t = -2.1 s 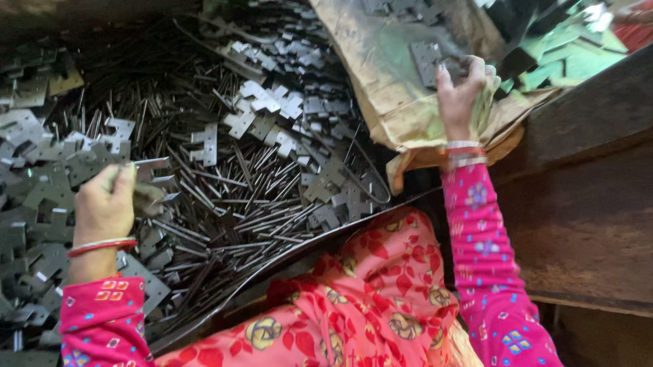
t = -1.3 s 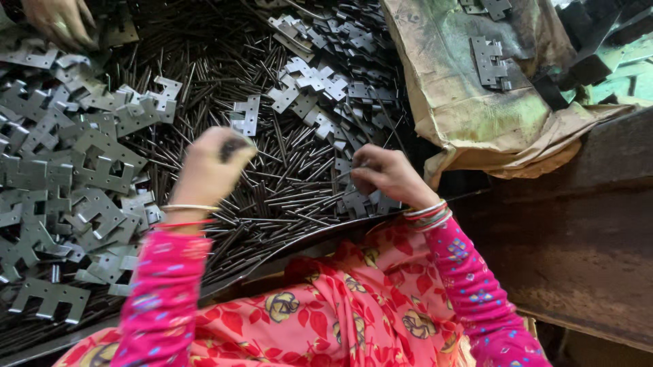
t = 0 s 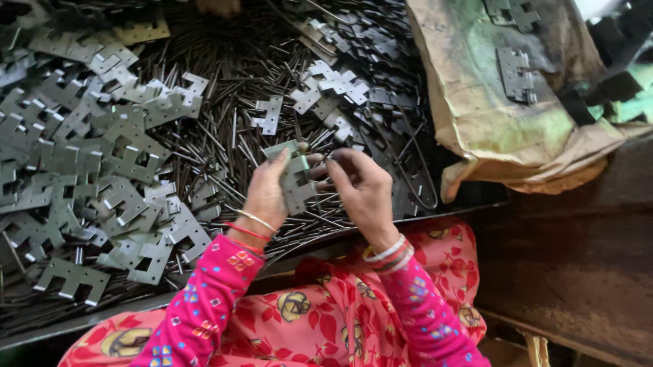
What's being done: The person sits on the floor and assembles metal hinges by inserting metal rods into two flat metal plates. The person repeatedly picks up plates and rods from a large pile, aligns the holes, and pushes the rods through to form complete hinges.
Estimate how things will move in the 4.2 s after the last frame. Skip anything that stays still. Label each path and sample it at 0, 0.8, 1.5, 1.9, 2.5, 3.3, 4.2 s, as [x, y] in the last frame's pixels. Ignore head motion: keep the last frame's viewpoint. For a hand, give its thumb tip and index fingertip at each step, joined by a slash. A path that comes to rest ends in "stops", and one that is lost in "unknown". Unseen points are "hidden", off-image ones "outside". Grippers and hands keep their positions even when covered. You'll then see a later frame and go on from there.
large notched hinge plate: [291, 178] [320, 184] [505, 86] [531, 75] [531, 75] [531, 75] hidden
small notched hinge plate: [302, 176] [328, 182] [515, 85] [540, 77] [540, 77] [540, 77] hidden
thin steel hinge rod: [305, 175] hidden hidden [532, 94] [532, 94] [532, 94] hidden
large notched hinge plate: hidden hidden [250, 157] [193, 139] [238, 148] [279, 160] [304, 181]
small notched hinge plate: hidden hidden hidden hidden [374, 177] [352, 161] [312, 183]
left hand: [282, 151]/[304, 151] [224, 186]/[207, 179] [219, 135]/[223, 140] [156, 107]/[183, 112] [261, 157]/[248, 156] [280, 172]/[269, 166] [288, 154]/[311, 152]
right hand: [327, 168]/[329, 159] [328, 189]/[328, 182] [491, 89]/[497, 85] [454, 117]/[458, 112] [375, 184]/[382, 177] [367, 179]/[365, 174] [315, 191]/[319, 174]

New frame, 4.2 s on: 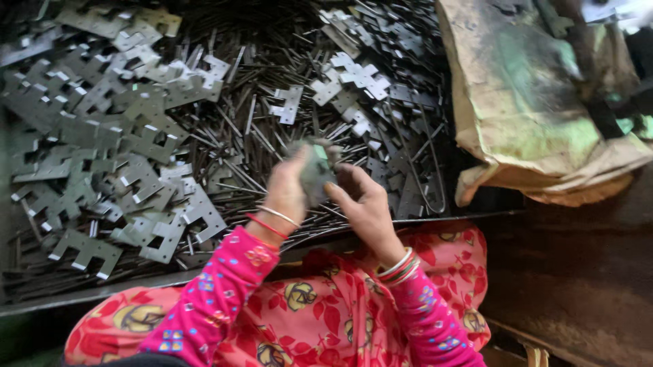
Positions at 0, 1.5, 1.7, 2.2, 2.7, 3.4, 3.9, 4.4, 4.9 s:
large notched hinge plate: [316, 173] [519, 63] [516, 55] [529, 61] [529, 61] [529, 61] hidden hidden hidden
small notched hinge plate: [324, 175] [534, 65] [530, 52] [538, 62] [538, 62] [538, 62] hidden hidden hidden
large notched hinge plate: hidden [256, 117] [274, 113] [251, 146] [267, 128] [314, 164] [276, 133] [289, 153] [311, 168]
small notched hinge plate: hidden hidden hidden hidden [378, 111] [363, 133] [354, 164] [350, 141] [320, 169]
left hand: [302, 145]/[325, 145] [215, 108]/[236, 103] [255, 130]/[260, 106] [226, 122]/[241, 130] [279, 127]/[290, 143] [314, 182]/[304, 173] [292, 133]/[281, 131] [298, 147]/[309, 142] [307, 145]/[331, 149]
right hand: [327, 184]/[332, 167] [524, 85]/[529, 84] [527, 53]/[546, 55] [347, 153]/[358, 149] [363, 129]/[375, 125] [371, 137]/[371, 132] [353, 178]/[370, 168] [354, 160]/[351, 153] [331, 182]/[328, 168]

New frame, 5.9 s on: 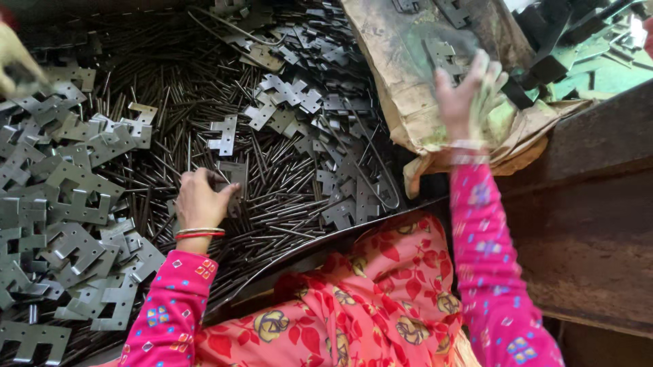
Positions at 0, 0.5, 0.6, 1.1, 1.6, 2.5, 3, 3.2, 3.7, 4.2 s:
large notched hinge plate: [233, 186] [262, 199] [221, 162] [191, 154] [229, 180] [206, 184] [255, 189] [262, 192] [446, 44] [452, 60]
small notched hinge plate: hidden hidden hidden [334, 174] [316, 181] [227, 183] [273, 183] [277, 186] [456, 43] [461, 61]
thin steel hinge rod: hidden hidden hidden hidden hidden hidden [245, 151] [247, 154] [362, 117] [473, 82]
large notched hinge plate: hidden hidden hidden hidden hidden hidden hidden hidden [188, 218] [234, 189]
left hand: [239, 182]/[213, 176] [248, 190]/[251, 178] [197, 172]/[198, 142] [226, 161]/[227, 164] [249, 180]/[240, 177] [208, 162]/[235, 156] [218, 168]/[213, 182] [185, 193]/[166, 202] [194, 207]/[169, 203] [239, 190]/[231, 183]
right hand: [443, 70]/[477, 51] [335, 167]/[344, 162] [335, 172]/[343, 169] [338, 166]/[346, 159] [334, 178]/[341, 175] [255, 212]/[260, 191] [286, 196]/[276, 189] [287, 196]/[279, 190] [454, 55]/[456, 49] [392, 122]/[398, 110]

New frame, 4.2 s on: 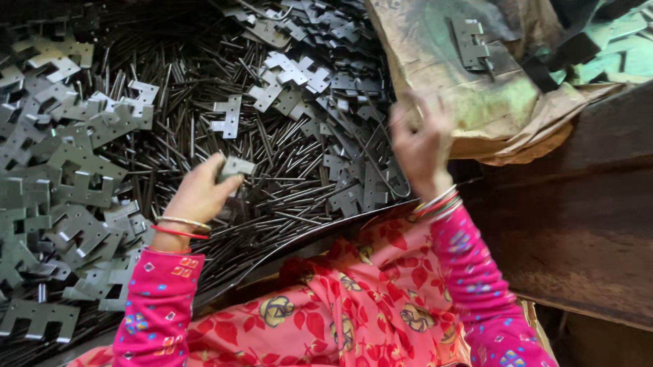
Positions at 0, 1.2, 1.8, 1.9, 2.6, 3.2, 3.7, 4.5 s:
large notched hinge plate: [235, 178] [249, 172] [204, 164] [216, 166] [244, 175] [440, 52] [486, 41] hidden
small notched hinge plate: hidden hidden [323, 176] [325, 165] [256, 174] [450, 53] [497, 42] hidden
thin steel hinge rod: hidden hidden [233, 178] [239, 175] [259, 168] hidden hidden hidden
U-shaped wire rake: [375, 153] [375, 153] [375, 153] [375, 153] [375, 153] [375, 153] [345, 150] [278, 142]
left hand: [240, 179]/[231, 172] [259, 186]/[248, 180] [221, 153]/[230, 148] [230, 155]/[240, 150] [237, 154]/[261, 151] [302, 187]/[298, 182] [303, 196]/[299, 185] [313, 201]/[315, 166]
right hand: [401, 110]/[407, 98] [324, 177]/[334, 154] [325, 173]/[332, 170] [327, 167]/[330, 160] [284, 196]/[291, 172] [436, 79]/[442, 75] [384, 142]/[390, 136] [307, 163]/[298, 153]

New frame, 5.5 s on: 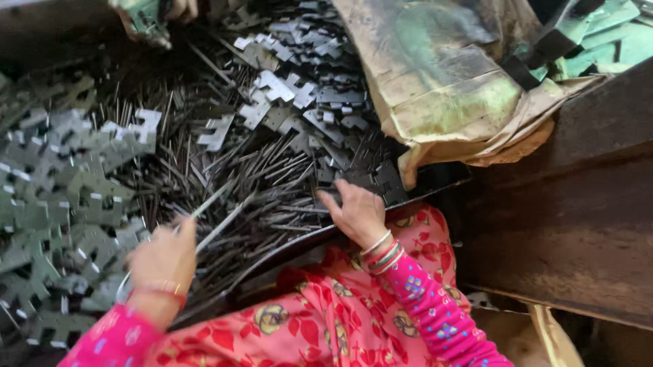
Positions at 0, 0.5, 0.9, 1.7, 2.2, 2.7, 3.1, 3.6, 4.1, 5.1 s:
U-shaped wire rake: [189, 232] [251, 214] [201, 240] [320, 134] [249, 175] [318, 162] [274, 194] [248, 159] [226, 176] [119, 199]
left hand: [180, 237]/[179, 222] [233, 219]/[230, 202] [186, 255]/[186, 238] [339, 115]/[342, 97] [240, 182]/[243, 155] [341, 159]/[355, 142] [267, 196]/[280, 173] [258, 198]/[264, 191] [120, 250]/[138, 233] [10, 299]/[6, 312]
right hand: [322, 194]/[337, 185] [319, 193]/[335, 191] [326, 188]/[342, 191] [322, 207]/[337, 200] [326, 199]/[342, 201] [342, 202]/[351, 211] [343, 200]/[353, 209] [324, 195]/[333, 204] [249, 224]/[243, 207] [158, 201]/[127, 179]

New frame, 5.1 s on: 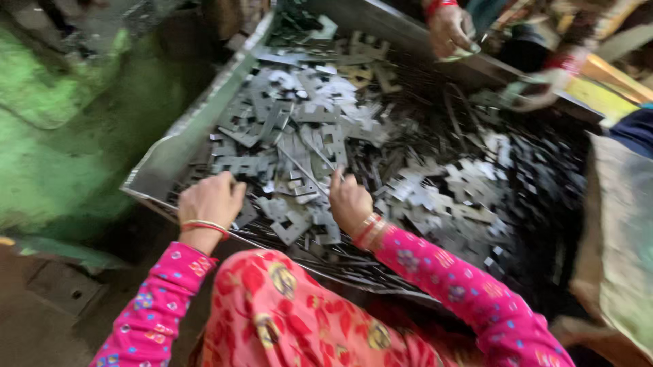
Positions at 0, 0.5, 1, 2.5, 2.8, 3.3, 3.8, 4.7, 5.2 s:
U-shaped wire rake: [311, 168] [330, 179] [343, 161] [260, 200] stops
large notched hinge plate: hidden hidden hidden [346, 181] [346, 181] [348, 190] [368, 161] [365, 205] [373, 211]
small notched hinge plate: hidden hidden hidden hidden [445, 232] [440, 243] [436, 242] [434, 220] [390, 218]
left hand: [242, 184]/[228, 189] [225, 170]/[213, 173] [222, 172]/[211, 175] [356, 197]/[337, 191] [353, 200]/[327, 195] [358, 200]/[343, 195] [373, 168]/[381, 158] [383, 192]/[391, 198] [379, 198]/[386, 203]
right hand: [343, 194]/[342, 165] [370, 216]/[368, 185] [364, 187]/[368, 160] [431, 240]/[448, 231] [449, 242]/[456, 234] [443, 248]/[448, 248] [431, 251]/[436, 249] [448, 231]/[448, 228] [410, 238]/[424, 221]

